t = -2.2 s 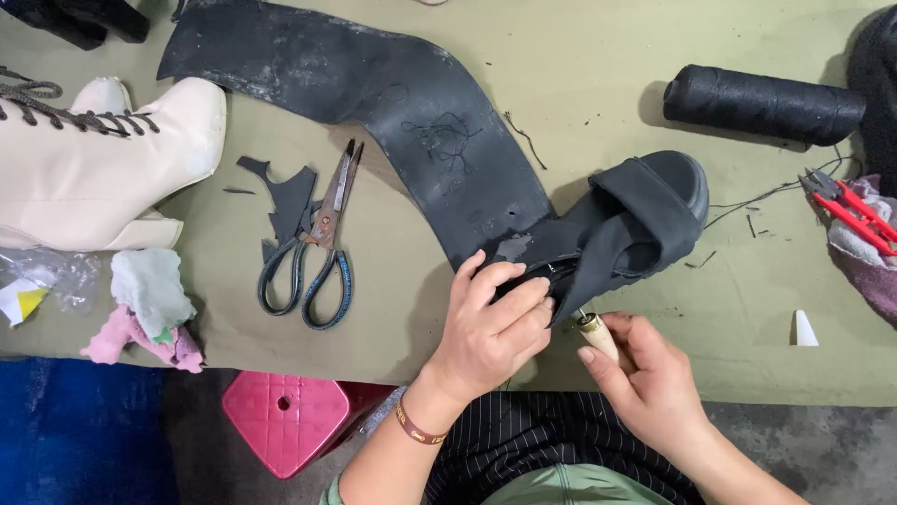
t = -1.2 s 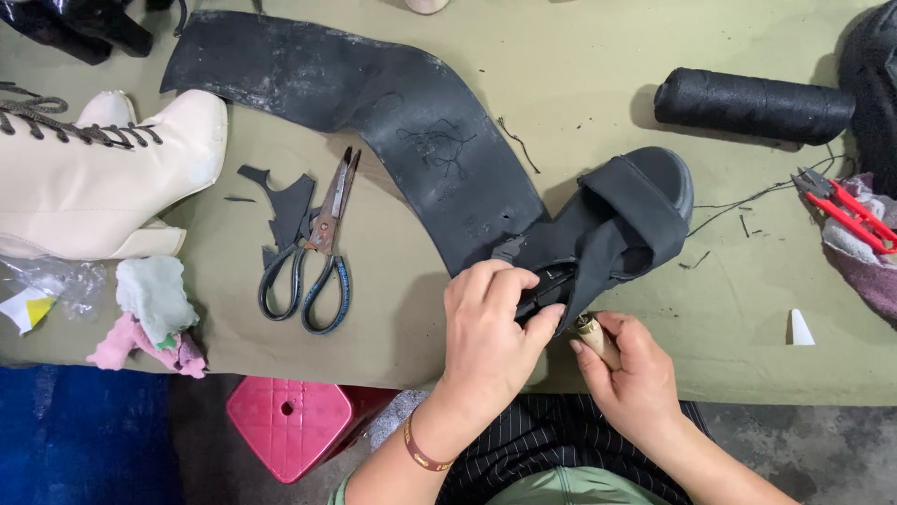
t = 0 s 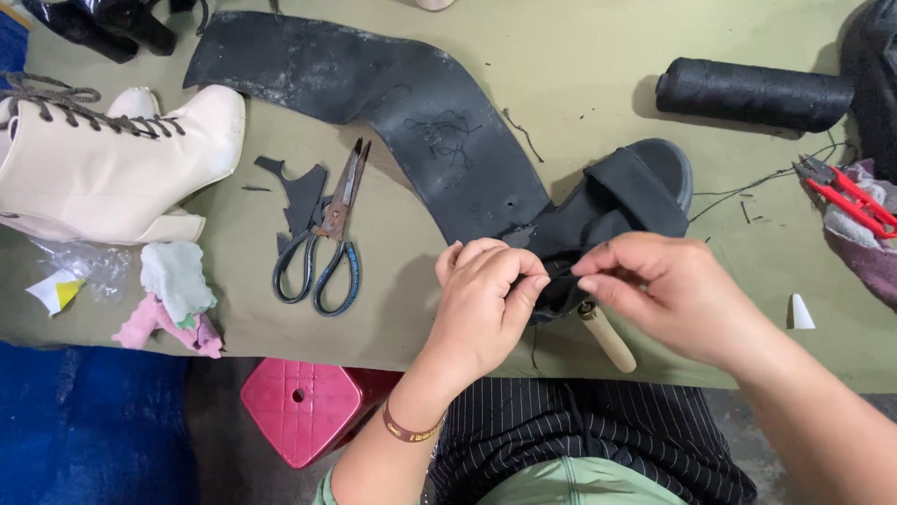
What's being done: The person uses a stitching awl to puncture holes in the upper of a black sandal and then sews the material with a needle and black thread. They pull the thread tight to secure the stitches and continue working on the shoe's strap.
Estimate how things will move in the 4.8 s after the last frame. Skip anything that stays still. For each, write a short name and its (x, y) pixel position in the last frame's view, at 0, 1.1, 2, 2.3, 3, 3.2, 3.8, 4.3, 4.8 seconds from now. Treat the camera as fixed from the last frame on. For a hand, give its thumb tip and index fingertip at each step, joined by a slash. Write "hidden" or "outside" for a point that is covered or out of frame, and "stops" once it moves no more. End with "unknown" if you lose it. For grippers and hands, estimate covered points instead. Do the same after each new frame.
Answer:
black sewing thread: (561, 272) (541, 264) (555, 277) (566, 275) (637, 293) (646, 290) (658, 295) (665, 283) (662, 256)
left hand: (541, 277)/(537, 289) (527, 261)/(525, 276) (530, 275)/(534, 270) (540, 275)/(546, 266) (540, 271)/(563, 274) (543, 274)/(555, 272) (553, 290)/(545, 292) (541, 283)/(536, 289) (534, 277)/(536, 290)
right hand: (586, 284)/(581, 278) (552, 252)/(568, 247) (570, 290)/(585, 290) (581, 289)/(589, 287) (675, 292)/(696, 302) (692, 289)/(702, 295) (705, 298)/(707, 299) (713, 287)/(716, 290) (682, 244)/(672, 261)

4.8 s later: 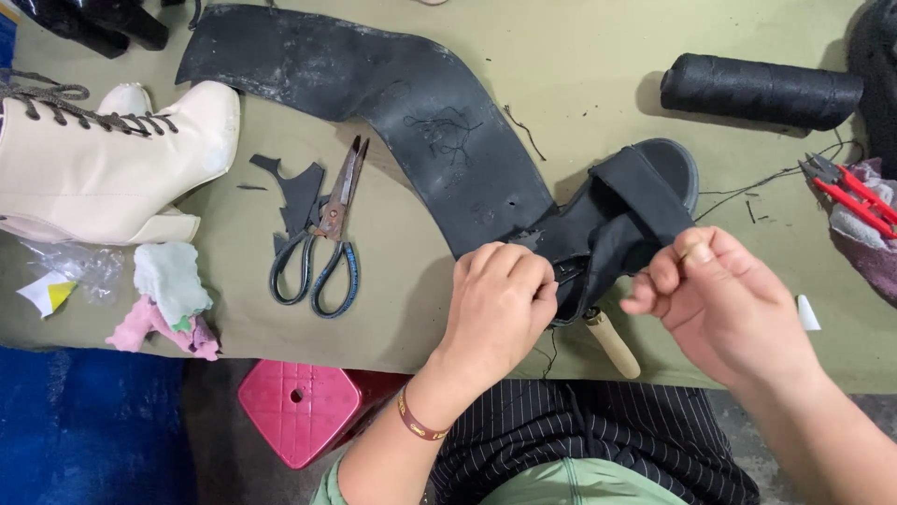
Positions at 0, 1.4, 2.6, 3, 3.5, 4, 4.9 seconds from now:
black sewing thread: (670, 257) (537, 274) (562, 286) (562, 284) (564, 282) (565, 286) (585, 281)
left hand: (538, 278)/(540, 291) (541, 293)/(527, 282) (549, 291)/(556, 288) (551, 292)/(554, 277) (550, 291)/(544, 286) (552, 293)/(538, 282) (555, 290)/(561, 292)
right hand: (690, 245)/(681, 262) (540, 263)/(554, 263) (563, 285)/(572, 285) (565, 288)/(573, 282) (574, 282)/(578, 289) (575, 288)/(585, 291) (607, 283)/(621, 294)

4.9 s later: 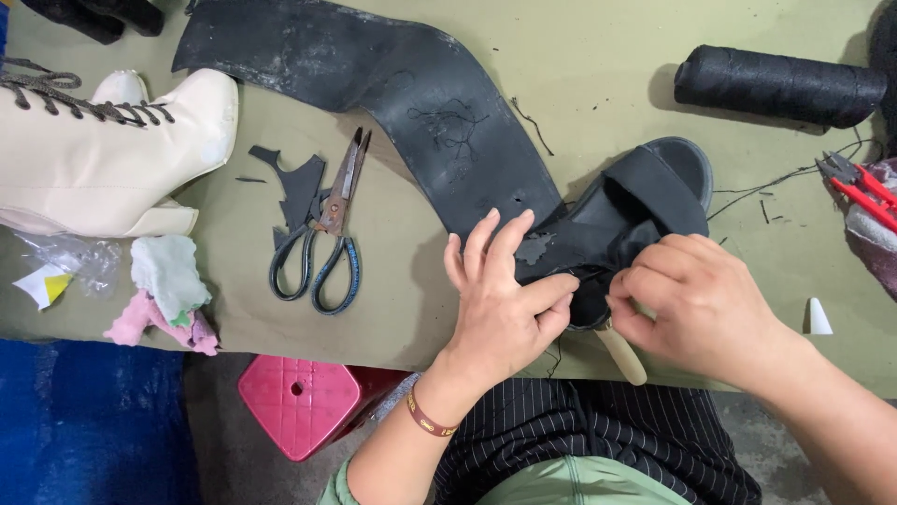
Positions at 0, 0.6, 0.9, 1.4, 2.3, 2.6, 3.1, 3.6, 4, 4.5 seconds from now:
black sewing thread: (594, 283) (562, 268) (551, 262) (554, 262) (560, 284) (575, 283) (594, 287) (601, 288) (608, 298) (637, 299)
left hand: (564, 293)/(569, 294) (554, 290)/(568, 291) (557, 297)/(539, 290) (554, 299)/(530, 279) (556, 304)/(532, 252) (562, 301)/(559, 272) (568, 297)/(572, 287) (569, 294)/(567, 299) (547, 288)/(543, 306) (548, 299)/(570, 294)
right hand: (618, 286)/(631, 298) (572, 248)/(593, 262) (567, 251)/(585, 264) (568, 253)/(583, 271) (575, 282)/(586, 287) (590, 283)/(588, 288) (605, 298)/(625, 302) (629, 303)/(641, 299) (632, 305)/(642, 303) (652, 304)/(665, 298)

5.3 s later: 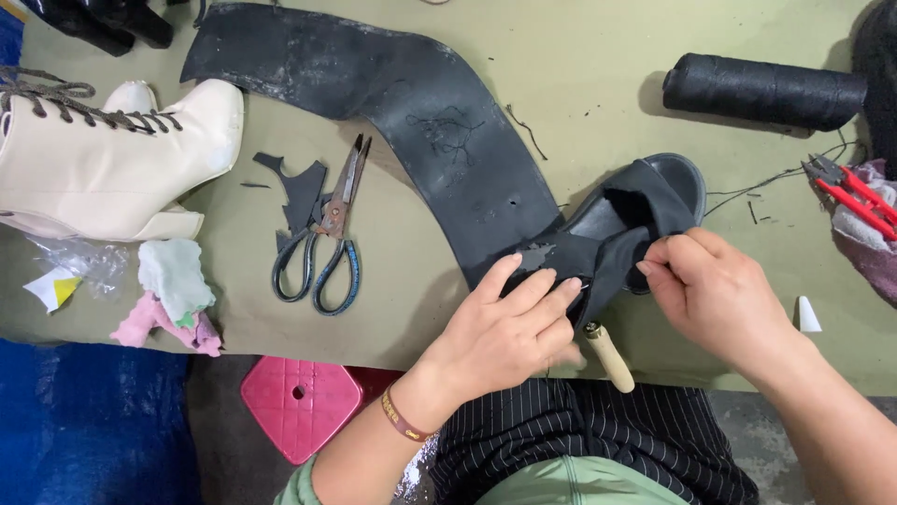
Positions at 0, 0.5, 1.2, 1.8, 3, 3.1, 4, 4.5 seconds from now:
black sandal: (600, 243) (597, 240) (602, 232) (602, 230) stops
wooden-handled stitching awl: (607, 353) (607, 353) (600, 329) (599, 326) (608, 326) (609, 327) (609, 339) (610, 328)
black sewing thread: (625, 265) (621, 239) (621, 239) (621, 239) hidden hidden hidden hidden
left hand: (591, 350)/(548, 331) (566, 300)/(570, 310) (559, 286)/(565, 296) (547, 287)/(558, 290) (550, 299)/(555, 289) (548, 300)/(554, 290) (549, 290)/(549, 284) (549, 293)/(550, 284)
right hand: (652, 267)/(660, 269) (663, 324)/(674, 331) (599, 349)/(611, 327) (600, 328)/(569, 318) (602, 337)/(603, 335) (600, 344)/(614, 329) (622, 333)/(585, 354) (624, 346)/(613, 356)

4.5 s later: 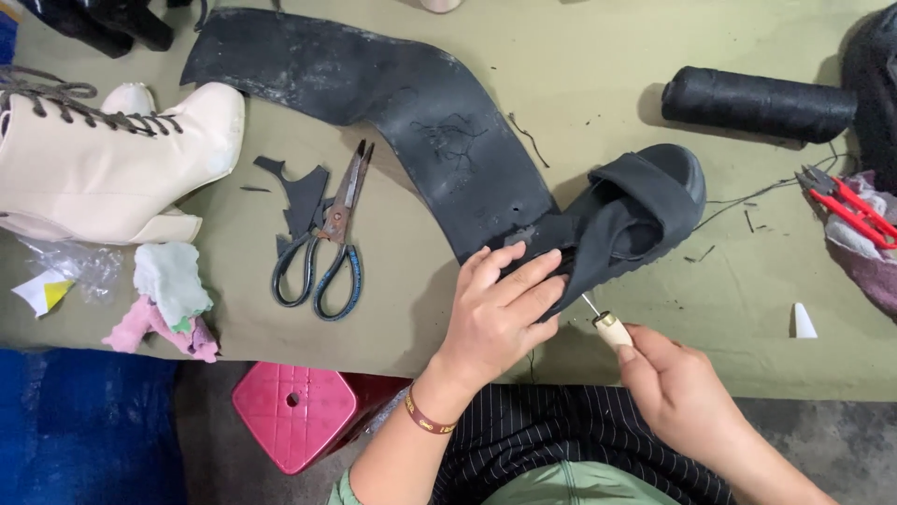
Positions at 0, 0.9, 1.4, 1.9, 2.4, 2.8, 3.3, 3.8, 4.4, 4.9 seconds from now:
black sandal: (604, 230) (604, 227) (605, 230) (603, 227) (604, 229) (602, 228) (593, 216) (595, 210) (597, 225) (588, 228)
wooden-handled stitching awl: (614, 332) (613, 331) (613, 335) (614, 327) (611, 337) (619, 334) (642, 341) (638, 349) (633, 348) (629, 356)
black sewing thread: hidden hidden hidden hidden hidden hidden hidden (592, 276) (578, 285) (577, 290)
left hand: (554, 298)/(555, 289) (553, 296)/(554, 286) (554, 311)/(526, 293) (550, 303)/(528, 278) (551, 305)/(524, 278) (551, 304)/(522, 276) (548, 292)/(533, 259) (553, 278)/(585, 268) (552, 265)/(564, 272) (568, 306)/(571, 300)
right hand: (626, 350)/(615, 360) (629, 351)/(606, 332) (623, 356)/(617, 382) (620, 358)/(633, 343) (627, 362)/(611, 377) (624, 364)/(625, 336) (647, 373)/(654, 338) (649, 377)/(639, 349) (639, 373)/(641, 347) (634, 380)/(625, 347)

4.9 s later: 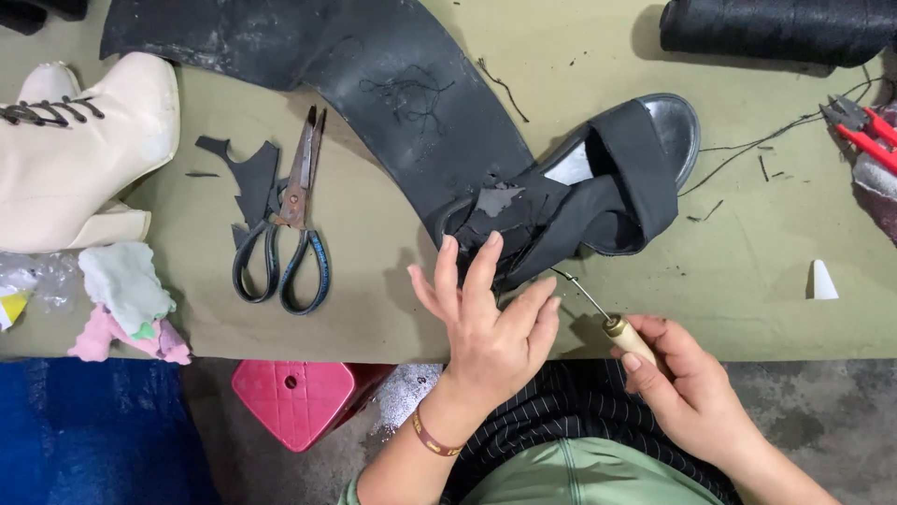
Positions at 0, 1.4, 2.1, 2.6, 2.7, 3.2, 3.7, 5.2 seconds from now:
wooden-handled stitching awl: (625, 335) (744, 290) (784, 258) stops
black sewing thread: (561, 274) (552, 283) (552, 283) (518, 290) (517, 289) (520, 290) (481, 335) (474, 356)
left hand: (551, 294)/(555, 285) (514, 294)/(511, 295) (511, 289)/(497, 269) (535, 290)/(539, 278) (546, 281)/(553, 282) (552, 286)/(559, 285) (594, 396)/(603, 395) (531, 296)/(534, 296)
right hand: (631, 362)/(621, 324) (752, 323)/(751, 287) (594, 250)/(594, 248) (537, 211)/(538, 208) (536, 210)/(541, 213) (531, 216)/(531, 216) (526, 212)/(534, 211) (535, 211)/(542, 218)

